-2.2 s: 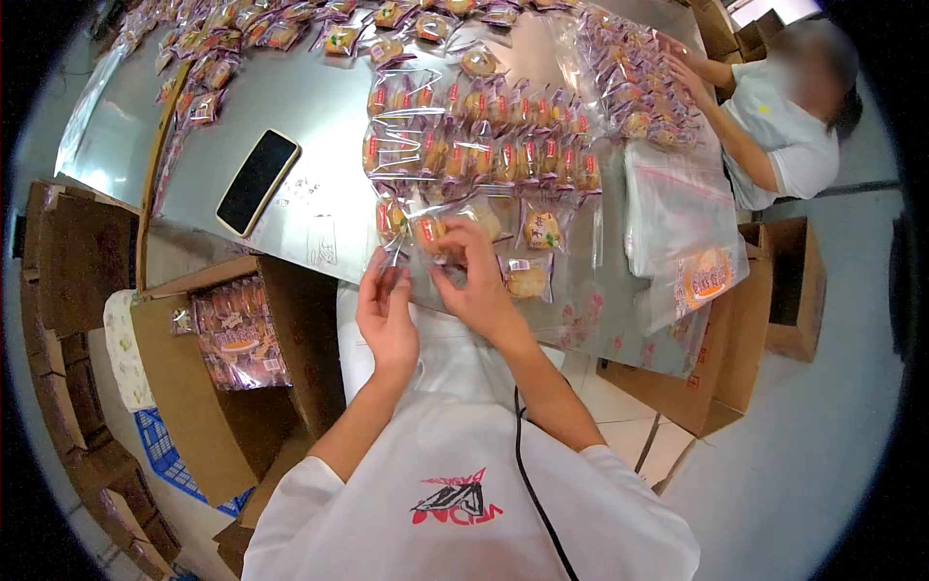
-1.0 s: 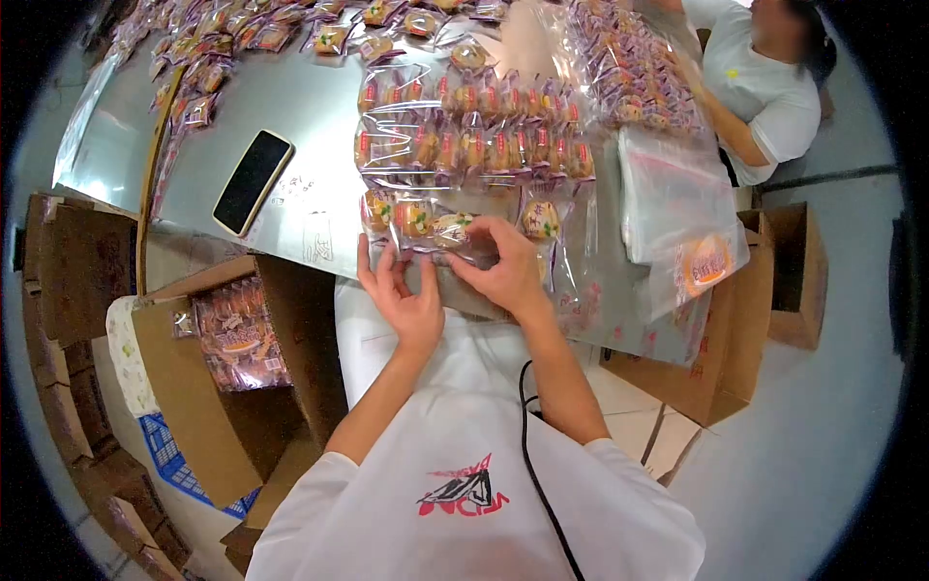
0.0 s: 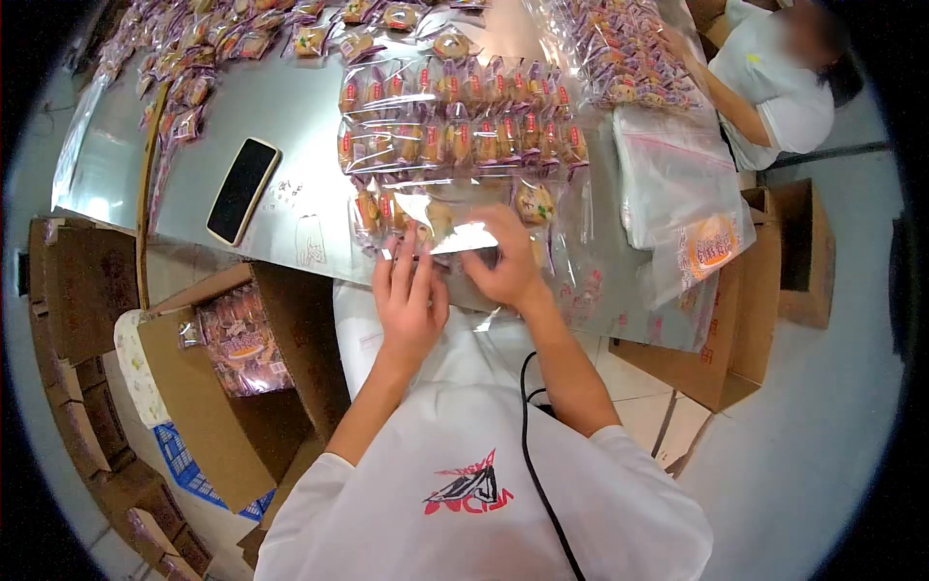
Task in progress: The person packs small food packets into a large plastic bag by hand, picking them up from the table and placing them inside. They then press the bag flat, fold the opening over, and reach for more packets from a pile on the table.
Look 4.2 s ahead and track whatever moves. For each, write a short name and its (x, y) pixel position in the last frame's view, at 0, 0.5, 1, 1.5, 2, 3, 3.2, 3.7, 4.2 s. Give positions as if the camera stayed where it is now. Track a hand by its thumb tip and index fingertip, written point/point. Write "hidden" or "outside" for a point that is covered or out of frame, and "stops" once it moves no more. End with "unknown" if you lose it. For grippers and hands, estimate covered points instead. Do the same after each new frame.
purple-edged pastry packet: (438, 218) (464, 222) (468, 214) (440, 227) (438, 223) (444, 216) (443, 220) (429, 204) (430, 207)
purple-edged pastry packet: (536, 253) (528, 262) (522, 251) (519, 247) (500, 230) (487, 221) (481, 221) (464, 205) (469, 205)
left hand: (432, 273)/(427, 241) (448, 257)/(429, 228) (463, 253)/(447, 215) (453, 259)/(443, 238) (451, 260)/(449, 238) (426, 259)/(422, 246) (414, 252)/(422, 242) (403, 256)/(405, 240) (399, 262)/(375, 242)
right hand: (463, 246)/(464, 231) (514, 282)/(532, 238) (545, 258)/(519, 208) (524, 266)/(518, 215) (486, 257)/(499, 200) (468, 244)/(478, 215) (450, 257)/(466, 201) (442, 249)/(466, 200) (441, 250)/(440, 211)

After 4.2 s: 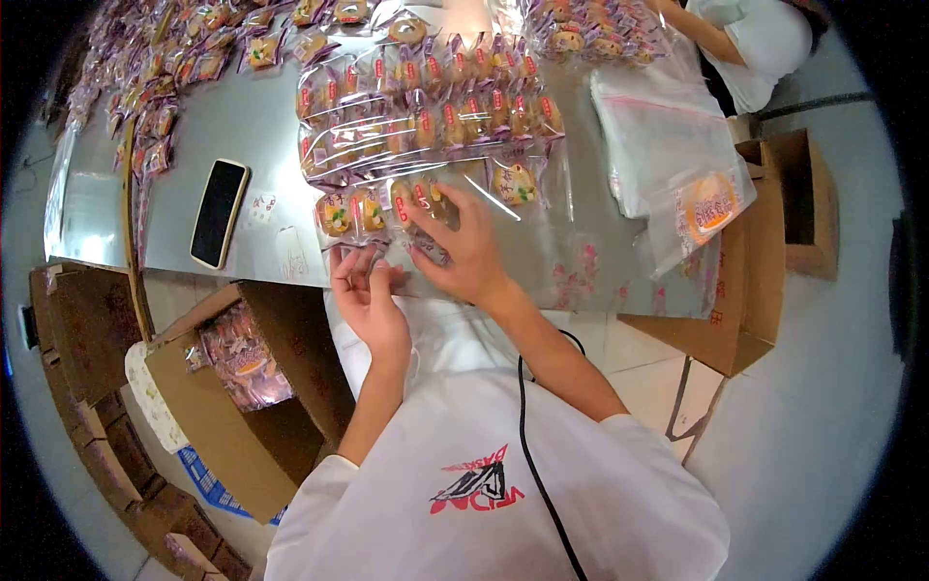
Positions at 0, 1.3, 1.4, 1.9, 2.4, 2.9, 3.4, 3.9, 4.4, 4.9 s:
purple-edged pastry packet: (511, 183) (511, 183) (511, 183) (511, 183) (494, 193) (461, 202) (463, 203) (464, 198) stops
left hand: (378, 264)/(352, 247) (416, 266)/(412, 242) (421, 256)/(419, 226) (413, 234)/(429, 192) (404, 240)/(424, 203) (434, 241)/(422, 193) (426, 239)/(428, 189) (447, 242)/(438, 188) (445, 232)/(427, 190) (452, 228)/(445, 195)
right hand: (420, 246)/(411, 207) (428, 242)/(431, 201) (431, 241)/(434, 200) (454, 228)/(455, 196) (489, 209)/(498, 175) (463, 240)/(475, 182) (459, 238)/(471, 187) (469, 235)/(474, 185) (467, 238)/(472, 189) (470, 233)/(472, 197)

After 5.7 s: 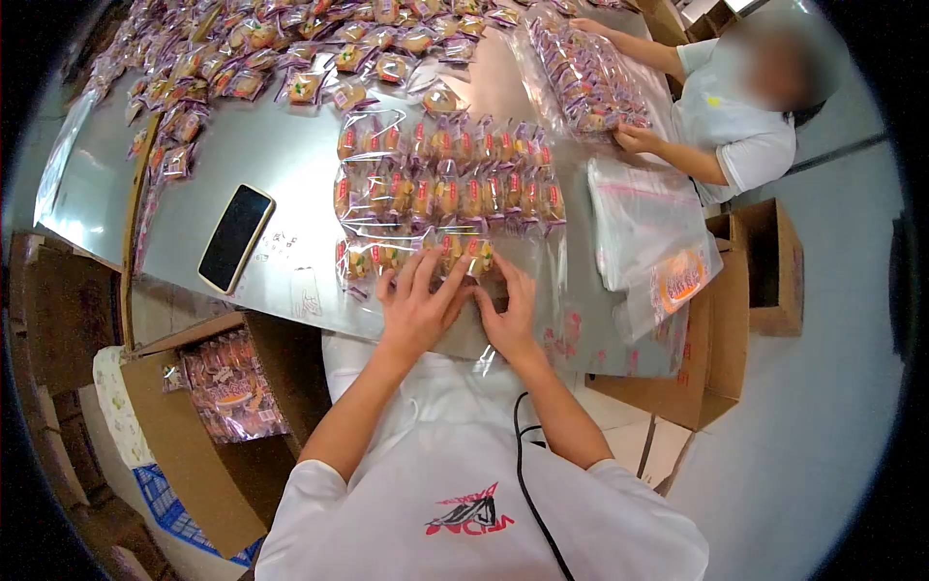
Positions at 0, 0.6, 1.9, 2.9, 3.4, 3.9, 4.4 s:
purple-edged pastry packet: hidden hidden hidden hidden (388, 39) (550, 339) (465, 364)
purple-edged pastry packet: hidden hidden hidden hidden (413, 46) (565, 345) (484, 372)
purple-edged pastry packet: hidden hidden hidden hidden (426, 51) (577, 354) (499, 379)
left hand: (461, 293)/(463, 260) (456, 291)/(464, 259) (461, 297)/(464, 268) (464, 302)/(465, 280) (465, 295)/(464, 262) (464, 297)/(472, 260) (455, 301)/(461, 268)
right hand: (475, 292)/(495, 254) (495, 328)/(489, 321) (367, 117)/(373, 63) (340, 87)/(350, 45) (395, 64)/(416, 34) (532, 378)/(556, 321) (479, 393)/(488, 341)

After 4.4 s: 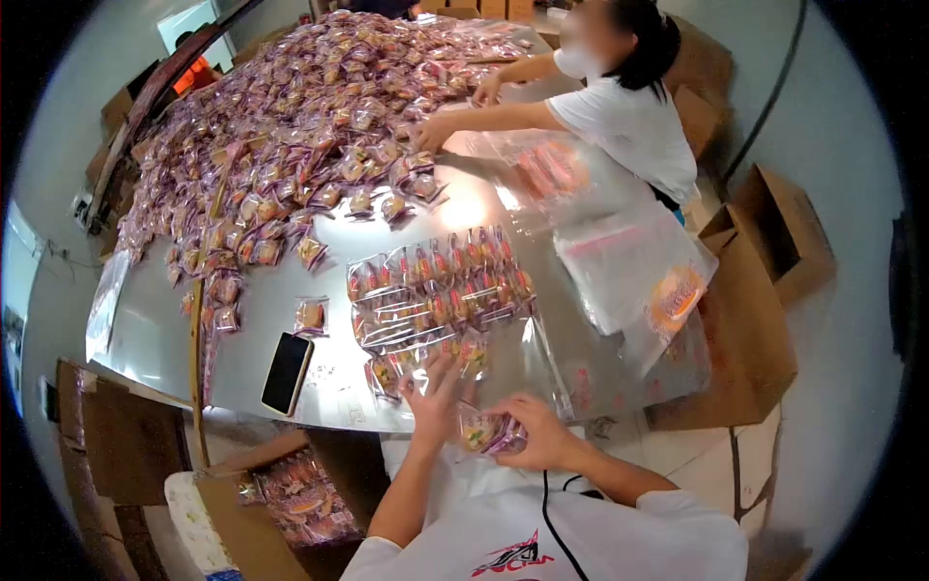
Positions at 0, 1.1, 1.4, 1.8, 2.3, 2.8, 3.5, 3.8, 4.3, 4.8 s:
purple-edged pastry packet: (476, 430) (498, 353) (493, 356) (494, 355) (494, 355) (488, 352) (485, 344) (490, 357) (498, 354) (491, 354)
purple-edged pastry packet: (493, 433) (508, 370) (502, 380) (503, 373) (511, 371) (518, 373) (509, 380) (504, 382) (508, 380) (511, 377)
purple-edged pastry packet: (508, 436) (514, 380) (507, 388) (510, 384) (514, 379) hidden hidden hidden hidden (516, 396)
left hand: (467, 387)/(460, 360) (467, 384)/(461, 363) (468, 386)/(464, 365) (471, 383)/(465, 364) (476, 378)/(471, 362) (468, 379)/(472, 356) (474, 375)/(481, 347) (475, 381)/(479, 355) (477, 378)/(476, 360) (483, 377)/(477, 363)
right hand: (495, 451)/(489, 407) (491, 380)/(514, 343) (492, 393)/(508, 345) (492, 387)/(503, 335) (494, 376)/(516, 332) (512, 384)/(517, 342) (501, 388)/(496, 346) (489, 391)/(501, 342) (474, 436)/(475, 426) (510, 410)/(523, 374)

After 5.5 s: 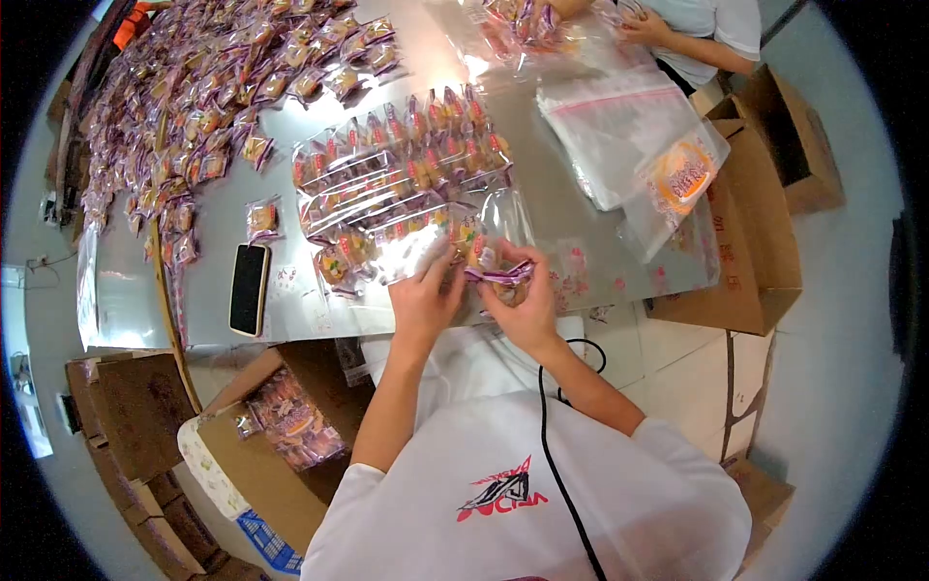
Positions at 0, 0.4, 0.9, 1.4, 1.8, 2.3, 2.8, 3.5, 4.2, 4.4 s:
purple-edged pastry packet: (436, 222) (424, 230) (409, 239) hidden hidden hidden (409, 234) (416, 234) hidden hidden
purple-edged pastry packet: (463, 235) (465, 244) (439, 230) (441, 227) (443, 229) (454, 231) (455, 230) (456, 224) stops
purple-edged pastry packet: (488, 259) (500, 263) (472, 274) (478, 269) (479, 270) (481, 272) (490, 241) (497, 236) (500, 224) (496, 204)
purple-edged pastry packet: (508, 283) (531, 298) (519, 301) (540, 297) (506, 289) (501, 284) (513, 249) (519, 241) (518, 235) (517, 231)
left hand: (458, 270)/(453, 248) (455, 274)/(450, 248) (446, 279)/(449, 262) (449, 280)/(458, 251) (456, 276)/(462, 252) (457, 270)/(455, 254) (473, 273)/(468, 242) (474, 265)/(471, 229) (474, 260)/(487, 226) (479, 260)/(487, 222)
right hand: (480, 288)/(513, 249) (522, 287)/(539, 259) (499, 303)/(519, 270) (526, 318)/(549, 247) (495, 311)/(484, 281) (484, 299)/(493, 247) (489, 272)/(515, 227) (499, 283)/(490, 240) (533, 266)/(530, 231) (524, 262)/(523, 230)

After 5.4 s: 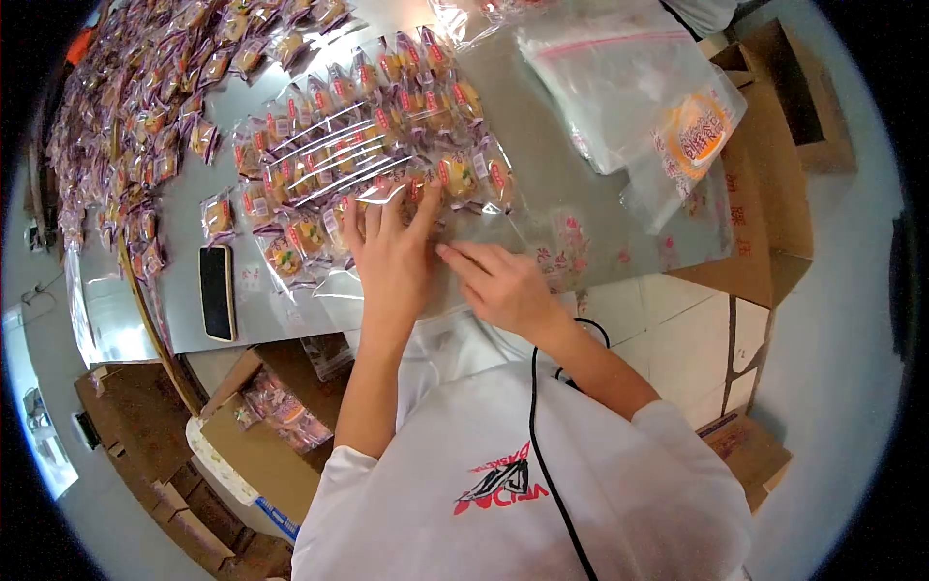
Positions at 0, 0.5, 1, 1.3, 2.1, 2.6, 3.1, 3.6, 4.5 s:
large clear plastic bag: (372, 160) (370, 169) (370, 167) (371, 167) (367, 168) (356, 173) (354, 180) (357, 180) (355, 169)
purple-edged pastry packet: (421, 189) (423, 195) (428, 186) (422, 188) (412, 185) (412, 185) (403, 172) (403, 174) (408, 167)
left hand: (422, 234)/(432, 178) (422, 233)/(415, 186) (435, 222)/(417, 176) (445, 227)/(436, 167) (418, 239)/(406, 192) (360, 255)/(348, 209) (353, 268)/(331, 232) (354, 247)/(331, 234) (375, 249)/(355, 214)
right hand: (463, 276)/(440, 248) (460, 208)/(458, 180) (506, 209)/(514, 163) (497, 212)/(494, 170) (524, 225)/(516, 193) (397, 249)/(375, 218) (402, 249)/(399, 217) (386, 245)/(380, 209) (403, 218)/(396, 184)

